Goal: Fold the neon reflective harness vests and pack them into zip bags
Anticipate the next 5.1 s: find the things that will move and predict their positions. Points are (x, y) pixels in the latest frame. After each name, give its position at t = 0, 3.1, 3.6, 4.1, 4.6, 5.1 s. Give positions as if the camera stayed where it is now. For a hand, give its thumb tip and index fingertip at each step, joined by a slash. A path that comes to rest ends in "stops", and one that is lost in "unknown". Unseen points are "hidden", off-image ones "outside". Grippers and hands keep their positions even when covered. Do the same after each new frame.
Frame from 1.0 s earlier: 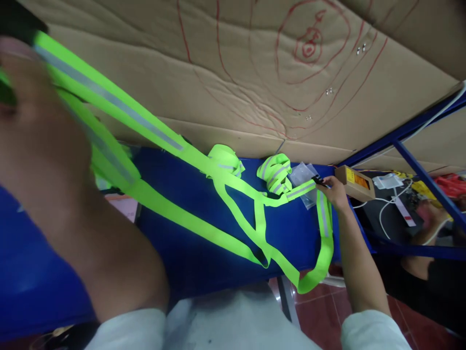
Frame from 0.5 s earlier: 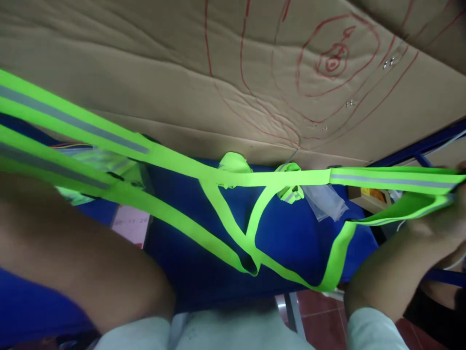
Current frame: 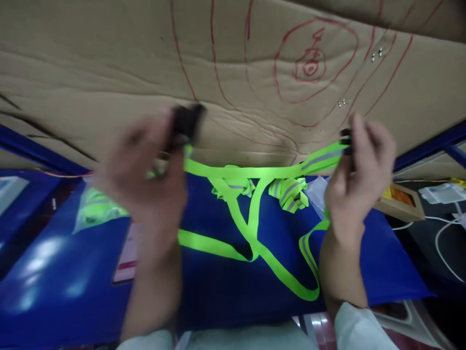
neon reflective harness vest: (251, 194) (220, 203) (255, 211) (247, 212) (250, 230) (243, 217)
right hand: (355, 158)/(358, 114) (216, 214)/(215, 212) (251, 198)/(247, 192) (244, 186)/(245, 160) (235, 188)/(234, 186) (241, 173)/(237, 176)

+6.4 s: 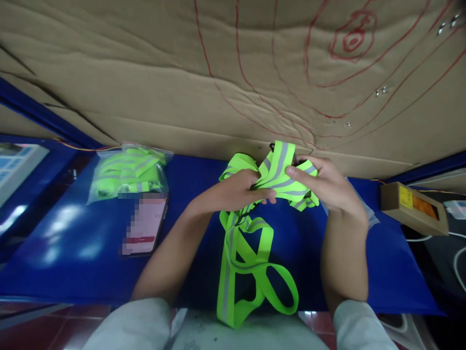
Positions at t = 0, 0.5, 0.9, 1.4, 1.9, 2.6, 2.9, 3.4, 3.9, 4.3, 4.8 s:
neon reflective harness vest: (266, 190) (261, 175) (259, 176) (263, 171) (263, 176) (252, 168) (257, 178) (254, 173) (269, 170) (264, 168) (266, 174)
left hand: (281, 193)/(277, 202) (273, 182)/(271, 186) (272, 181)/(265, 190) (276, 189)/(274, 188) (273, 202)/(274, 193) (271, 189)/(266, 191) (261, 208)/(261, 201) (262, 194)/(263, 188) (275, 193)/(274, 180) (278, 191)/(274, 182) (277, 208)/(273, 202)
right hand: (285, 172)/(286, 167) (278, 160)/(276, 155) (273, 165)/(268, 154) (269, 168)/(269, 175) (275, 167)/(273, 159) (263, 178)/(258, 153) (251, 193)/(253, 157) (252, 179)/(253, 167) (283, 159)/(278, 158) (282, 151)/(275, 146) (257, 185)/(263, 157)

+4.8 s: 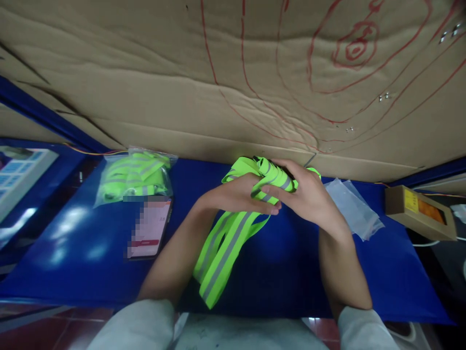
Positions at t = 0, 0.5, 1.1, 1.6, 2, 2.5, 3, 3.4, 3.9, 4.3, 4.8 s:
neon reflective harness vest: (269, 179) (276, 175) (288, 175) (297, 174) (302, 169) (295, 173) (297, 177) (299, 183) (293, 185) (297, 189) (274, 190)
left hand: (281, 212)/(276, 207) (275, 200)/(277, 193) (287, 208)/(294, 195) (284, 211)/(284, 184) (269, 192)/(270, 191) (302, 207)/(286, 165) (290, 203)/(284, 190) (288, 204)/(282, 206) (293, 217)/(288, 206) (291, 215)/(289, 213) (284, 199)/(287, 178)
right hand: (261, 189)/(266, 162) (274, 169)/(280, 161) (288, 169)/(293, 151) (298, 164)/(306, 142) (311, 160)/(313, 153) (295, 167)/(298, 161) (302, 173)/(300, 167) (307, 173)/(301, 172) (305, 166)/(293, 171) (308, 171)/(290, 179) (280, 171)/(277, 173)

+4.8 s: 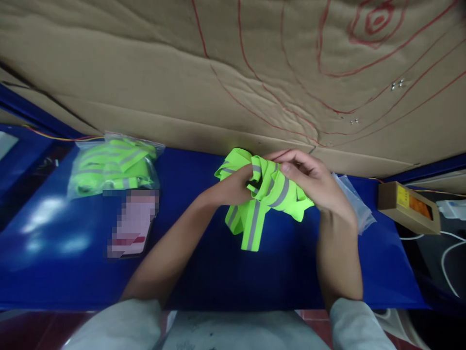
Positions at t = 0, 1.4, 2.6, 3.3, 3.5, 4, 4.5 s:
neon reflective harness vest: (272, 187) (282, 184) (271, 170) (264, 176) (265, 167) (277, 172) (273, 175)
left hand: (283, 196)/(287, 173) (279, 216)/(281, 206) (275, 195)/(271, 186) (274, 201)/(273, 188) (275, 193)/(271, 183) (276, 205)/(268, 204) (276, 213)/(266, 207)
right hand: (280, 165)/(277, 168) (296, 169)/(286, 156) (293, 156)/(290, 135) (258, 187)/(258, 153) (262, 175)/(265, 147) (288, 158)/(278, 146) (282, 158)/(271, 150)

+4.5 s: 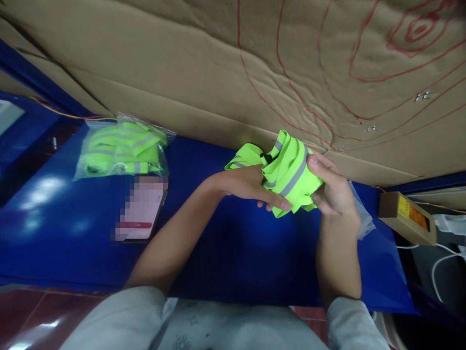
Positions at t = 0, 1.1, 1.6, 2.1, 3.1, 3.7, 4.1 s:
neon reflective harness vest: (291, 173) (288, 168) (275, 155) (279, 161) (294, 164) outside (394, 273)
clear plastic zip bag: (362, 214) (362, 214) (362, 214) (362, 214) (362, 214) (360, 210) (380, 223)
left hand: (292, 210)/(279, 204) (295, 205)/(297, 168) (292, 188)/(286, 155) (289, 189)/(273, 151) unknown
right hand: (304, 157)/(290, 148) (305, 149)/(288, 141) (317, 154)/(288, 139) (273, 164)/(279, 145) (283, 184)/(287, 154) outside (396, 271)/(395, 260)

